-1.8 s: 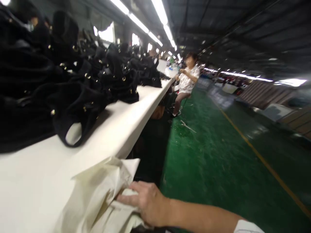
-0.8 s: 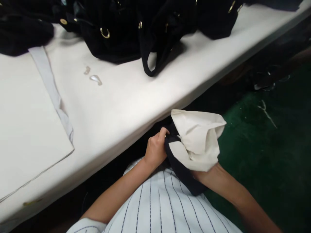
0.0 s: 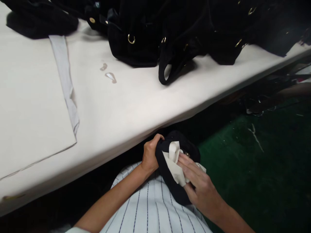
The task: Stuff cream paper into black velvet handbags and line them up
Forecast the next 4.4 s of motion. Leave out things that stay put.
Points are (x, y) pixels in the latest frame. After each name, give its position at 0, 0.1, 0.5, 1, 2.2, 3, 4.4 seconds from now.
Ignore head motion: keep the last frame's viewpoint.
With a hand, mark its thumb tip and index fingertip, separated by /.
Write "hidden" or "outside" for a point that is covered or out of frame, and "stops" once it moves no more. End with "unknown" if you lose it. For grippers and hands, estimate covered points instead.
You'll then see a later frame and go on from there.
black velvet handbag: (175, 165) (176, 164) (179, 162) (182, 151) (177, 146) (178, 172) (179, 158)
crumpled cream paper: (177, 164) (177, 166) (200, 165) (195, 146) (180, 145) (183, 164) (185, 161)
left hand: (163, 149)/(165, 144) (165, 148)/(166, 144) (172, 154)/(174, 151) (172, 147)/(176, 143) (166, 147)/(166, 143) (166, 157)/(165, 156) (177, 160)/(172, 154)
right hand: (189, 176)/(172, 163) (188, 180)/(171, 166) (177, 170)/(162, 162) (171, 140)/(168, 140) (181, 138)/(181, 140) (187, 186)/(180, 188) (180, 151)/(178, 151)

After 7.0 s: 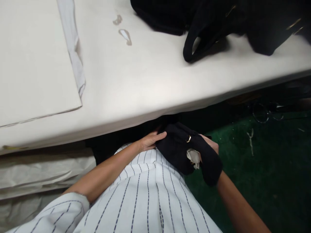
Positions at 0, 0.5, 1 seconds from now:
black velvet handbag: (184, 148) (188, 152) (180, 157)
crumpled cream paper: (194, 157) (200, 160) (207, 164)
left hand: (167, 132)/(170, 129) (182, 163)/(170, 124) (162, 129)/(167, 130)

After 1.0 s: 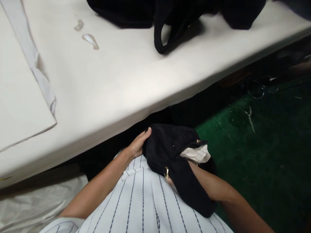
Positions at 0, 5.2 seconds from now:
black velvet handbag: (173, 152) (181, 142)
left hand: (152, 127)/(159, 127) (161, 133)/(162, 115)

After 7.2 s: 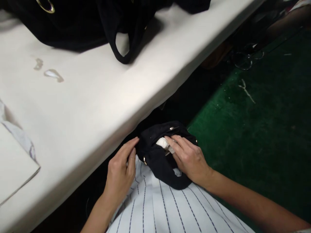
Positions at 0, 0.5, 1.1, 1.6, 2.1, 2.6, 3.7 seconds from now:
black velvet handbag: (164, 149) (171, 149) (168, 148) (188, 144) (178, 144) (179, 139) (152, 136)
crumpled cream paper: (163, 143) (172, 142) (165, 148) (176, 149) (165, 149) (170, 135) (142, 137)
left hand: (136, 150)/(139, 138) (173, 140)/(176, 125) (166, 129)/(167, 126) (162, 125)/(159, 127) (153, 141)/(150, 129) (161, 130)/(158, 119) (132, 137)/(126, 133)
right hand: (176, 147)/(166, 136) (185, 151)/(194, 141) (175, 145)/(171, 147) (216, 134)/(205, 129) (173, 170)/(165, 159) (178, 135)/(180, 130) (162, 131)/(159, 123)

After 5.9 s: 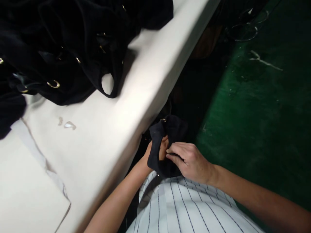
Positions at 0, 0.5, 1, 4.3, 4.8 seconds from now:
black velvet handbag: (168, 144) (163, 153) (175, 153) (158, 151) (171, 160)
crumpled cream paper: hidden (166, 159) (171, 151) hidden hidden
left hand: (175, 147)/(176, 147) (148, 153)/(146, 148) (157, 153)/(153, 153) (187, 175)/(191, 173) (157, 186)/(140, 156)
right hand: (168, 156)/(169, 161) (178, 165)/(176, 165) unknown

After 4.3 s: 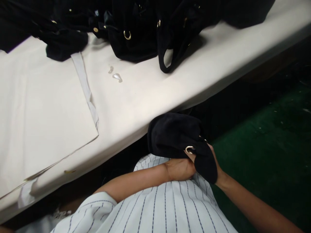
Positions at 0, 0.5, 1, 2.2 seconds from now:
black velvet handbag: (179, 137) (195, 150) (190, 154) (193, 157)
left hand: (194, 171)/(199, 172) (175, 161)/(164, 132) (168, 142)/(173, 134) (171, 142)/(175, 134)
right hand: (185, 148)/(184, 141) (209, 168)/(199, 157) (197, 171)/(207, 183) (189, 173)/(185, 163)

